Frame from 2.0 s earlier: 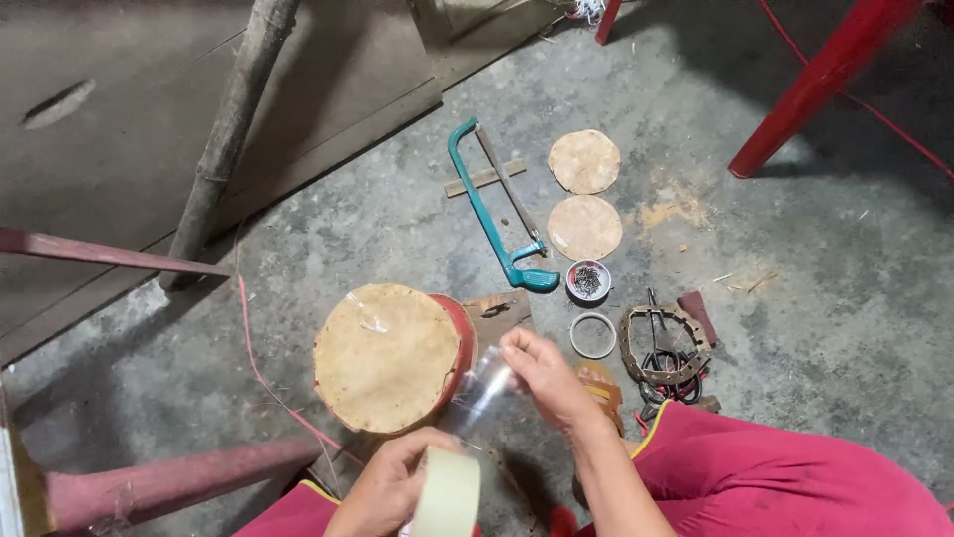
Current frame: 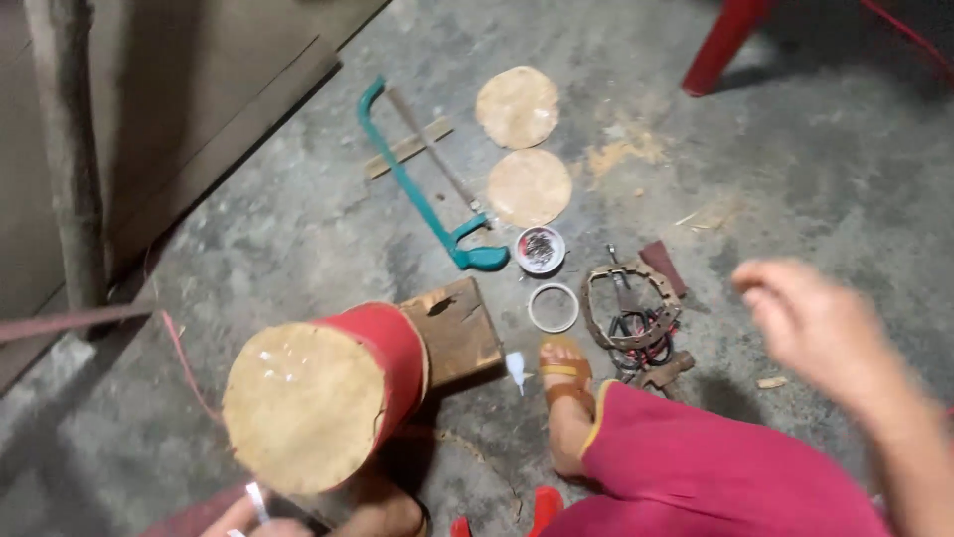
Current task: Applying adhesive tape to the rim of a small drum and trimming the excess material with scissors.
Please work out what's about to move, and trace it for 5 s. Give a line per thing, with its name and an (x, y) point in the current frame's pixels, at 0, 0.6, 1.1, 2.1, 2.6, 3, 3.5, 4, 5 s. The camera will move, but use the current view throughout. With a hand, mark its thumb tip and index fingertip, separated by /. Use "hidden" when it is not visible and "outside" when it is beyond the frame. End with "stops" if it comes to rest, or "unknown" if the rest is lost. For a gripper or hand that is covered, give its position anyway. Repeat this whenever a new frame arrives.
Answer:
roll of clear adhesive tape: hidden outside outside outside outside outside (270, 488) (329, 389) (331, 403)
perforated brown hide strip: (455, 445) (462, 439) (426, 469) (376, 371) (383, 446) (388, 419) (387, 409) (386, 403) (385, 362)
left hand: (239, 521)/(263, 481) outside/(182, 508) outside/(110, 536) outside/(145, 523) (180, 527)/(186, 455) outside/(205, 449) (311, 448)/(330, 371) (361, 367)/(395, 331) (325, 382)/(376, 356)
right hand: (745, 304)/(727, 283) (503, 492)/(482, 473) (441, 521)/(446, 514) (394, 393)/(398, 372) (408, 369)/(402, 375) (394, 382)/(393, 367) (382, 385)/(383, 357) (377, 376)/(369, 350) (396, 348)/(373, 338)

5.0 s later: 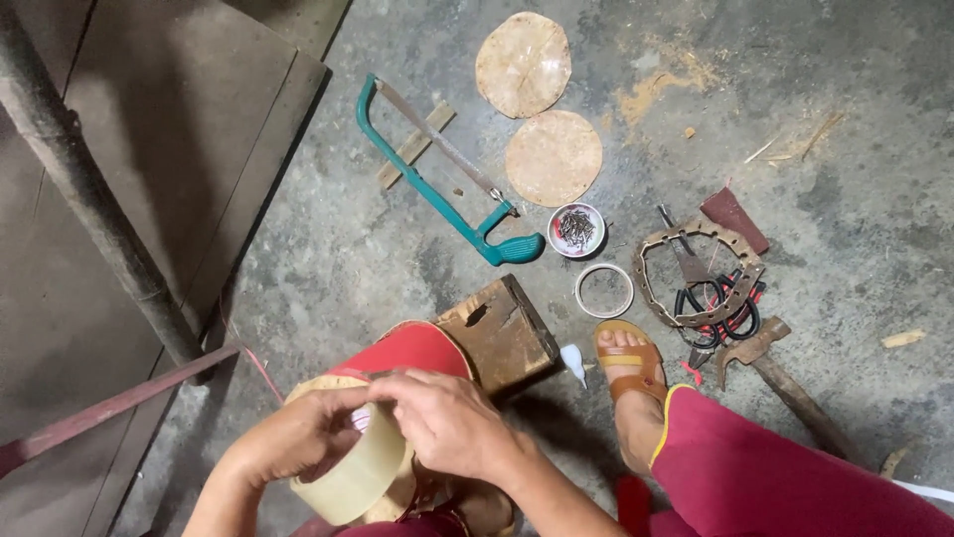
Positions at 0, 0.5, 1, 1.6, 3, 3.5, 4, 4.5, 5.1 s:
roll of clear adhesive tape: (355, 465) (389, 472) (392, 395) (398, 416) (300, 419) (317, 414) (309, 397) (319, 401) (322, 414)
small red drum with hide top: (391, 395) (391, 395) (391, 395) (391, 395) (380, 431) stops
perforated brown hide strip: (408, 404) (403, 384) (422, 481) (416, 491) (420, 465) (430, 454) (429, 446) (430, 449) (436, 451)
left hand: (354, 434)/(402, 396) (378, 449)/(403, 395) (348, 389)/(379, 415) (360, 450)/(392, 442) (267, 484)/(309, 463) (280, 461)/(310, 443) (280, 435)/(302, 418) (291, 436)/(313, 422) (299, 446)/(330, 413)
right hand: (403, 405)/(379, 396) (428, 440)/(431, 441) (431, 360)/(423, 355) (427, 352)/(424, 364) (405, 388)/(405, 387) (420, 385)/(400, 357) (400, 383)/(380, 370) (409, 392)/(381, 376) (406, 393)/(391, 377)

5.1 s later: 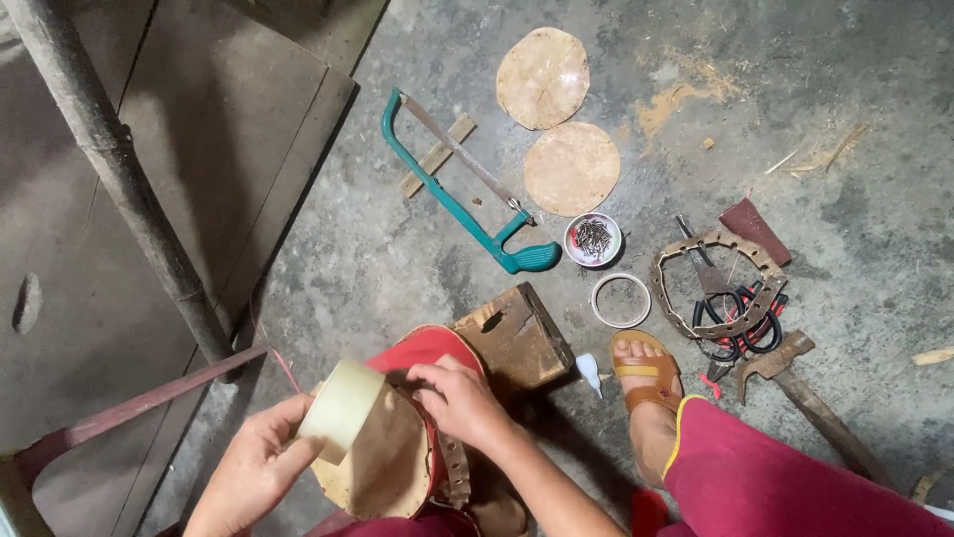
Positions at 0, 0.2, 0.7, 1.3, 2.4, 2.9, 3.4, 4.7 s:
roll of clear adhesive tape: (343, 410) (339, 405) (355, 442) (376, 416) (383, 416) (372, 441) (375, 436) (348, 445)
perforated brown hide strip: (450, 450) (451, 452) (449, 450) (449, 447) (441, 432) (443, 441) (446, 432) (422, 423)
left hand: (320, 439)/(350, 409) (322, 428)/(340, 428) (329, 464)/(327, 472) (341, 429)/(377, 427) (400, 413)/(388, 393) (382, 406)/(351, 443) (393, 398)/(364, 434) (349, 423)/(358, 428)
right hand: (423, 394)/(409, 378) (429, 396)/(413, 374) (423, 397)/(407, 382) (424, 379)/(433, 394) (424, 383)/(428, 396) (424, 390)/(435, 398) (434, 382)/(450, 392) (455, 403)/(399, 374)

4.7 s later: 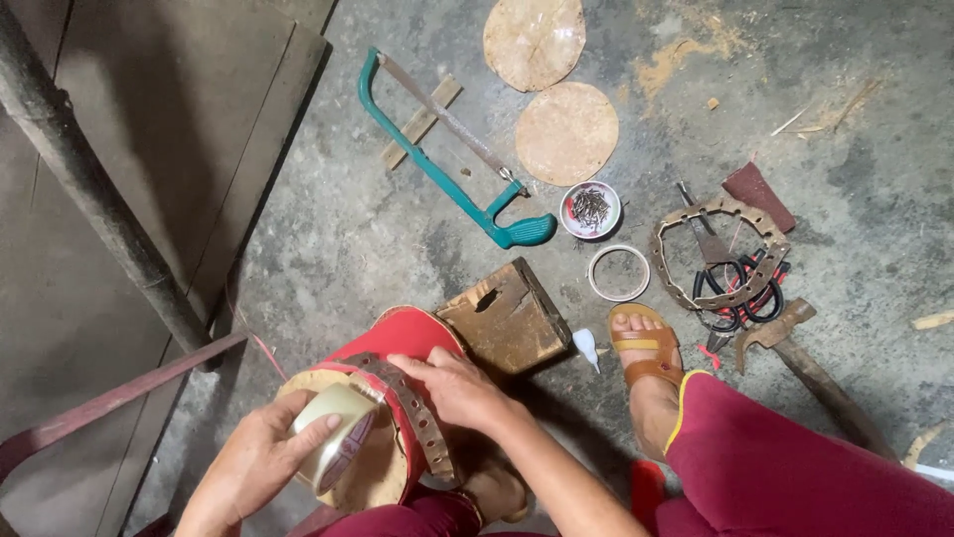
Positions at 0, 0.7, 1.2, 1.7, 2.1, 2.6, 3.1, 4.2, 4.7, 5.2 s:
roll of clear adhesive tape: (337, 436) (344, 427) (338, 428) (335, 437) (338, 424) (334, 424) (336, 424) (355, 429) (344, 430) (339, 440)
perforated brown hide strip: (414, 409) (403, 377) (393, 372) (382, 361) (400, 351) (445, 391) (432, 397) stops
left hand: (336, 414)/(346, 417) (346, 407)/(352, 414) (340, 406)/(346, 410) (339, 424)/(346, 429) (343, 414)/(350, 410) (333, 414)/(342, 410) (341, 415)/(346, 413) (360, 417)/(379, 349) (377, 395)/(392, 391) (380, 394)/(379, 404)
right hand: (448, 385)/(388, 357) (399, 407)/(416, 368) (397, 406)/(409, 380) (400, 372)/(401, 341) (420, 347)/(410, 346) (413, 349)/(416, 357) (416, 354)/(415, 359) (411, 349)/(413, 364) (425, 346)/(422, 360) (422, 342)/(414, 350)

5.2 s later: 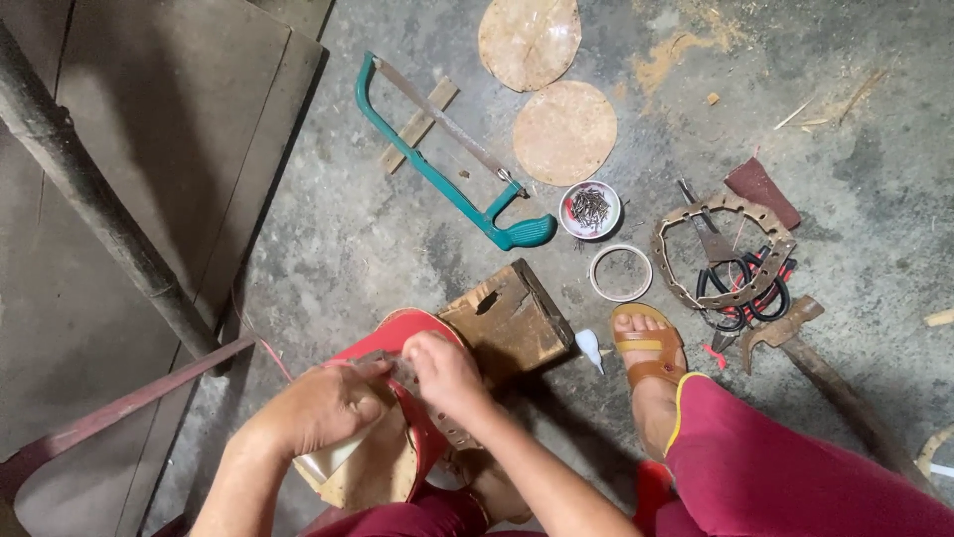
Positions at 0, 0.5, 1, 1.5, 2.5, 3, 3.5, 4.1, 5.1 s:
perforated brown hide strip: (429, 406) (432, 413) (401, 375) (434, 418) (447, 396) (439, 408) (442, 422) (426, 417) (428, 417)
left hand: (372, 405)/(372, 414) (370, 405)/(394, 378) (364, 407)/(387, 387) (363, 410)/(398, 361) (366, 419)/(389, 355) (364, 421)/(392, 358) (352, 421)/(388, 363) (349, 430)/(384, 365) (368, 433)/(400, 384)
right hand: (416, 350)/(408, 358) (413, 365)/(413, 372) (413, 361)/(415, 374) (417, 361)/(419, 374) (436, 343)/(436, 352) (426, 358)/(431, 370) (427, 367)/(430, 380) (423, 369)/(424, 377) (408, 360)/(416, 327)

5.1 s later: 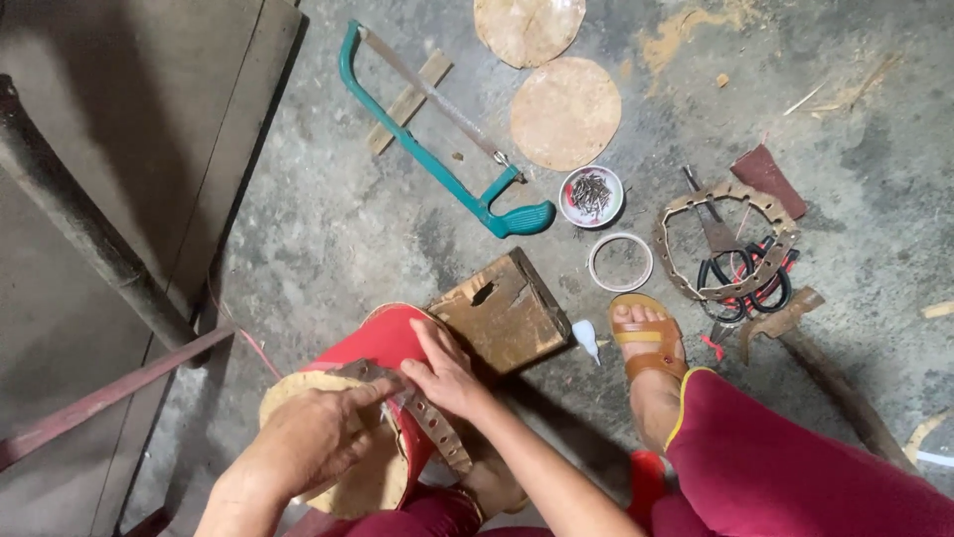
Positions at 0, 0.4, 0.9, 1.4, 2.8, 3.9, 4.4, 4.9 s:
small red drum with hide top: (364, 412) (363, 418) (365, 423) (361, 418) (349, 436) (380, 380) (382, 370) (383, 361)
perforated brown hide strip: (422, 412) (424, 414) (423, 416) (409, 409) (356, 381) (386, 406) stops
perforated brown hide ring: (724, 242) (724, 242) (724, 242) (724, 242) (724, 242) (724, 242) (646, 229) (626, 224)
left hand: (362, 434)/(395, 382) (358, 438)/(398, 382) (369, 441)/(402, 385) (341, 441)/(344, 409) (344, 422)/(354, 438) (324, 370)/(311, 388) unknown
right hand: (404, 356)/(410, 320) (410, 372)/(412, 325) (425, 355)/(414, 321) (407, 357)/(401, 331) (365, 396)/(349, 352) (953, 345)/(952, 319) (665, 295)/(671, 264) (729, 284)/(742, 273)

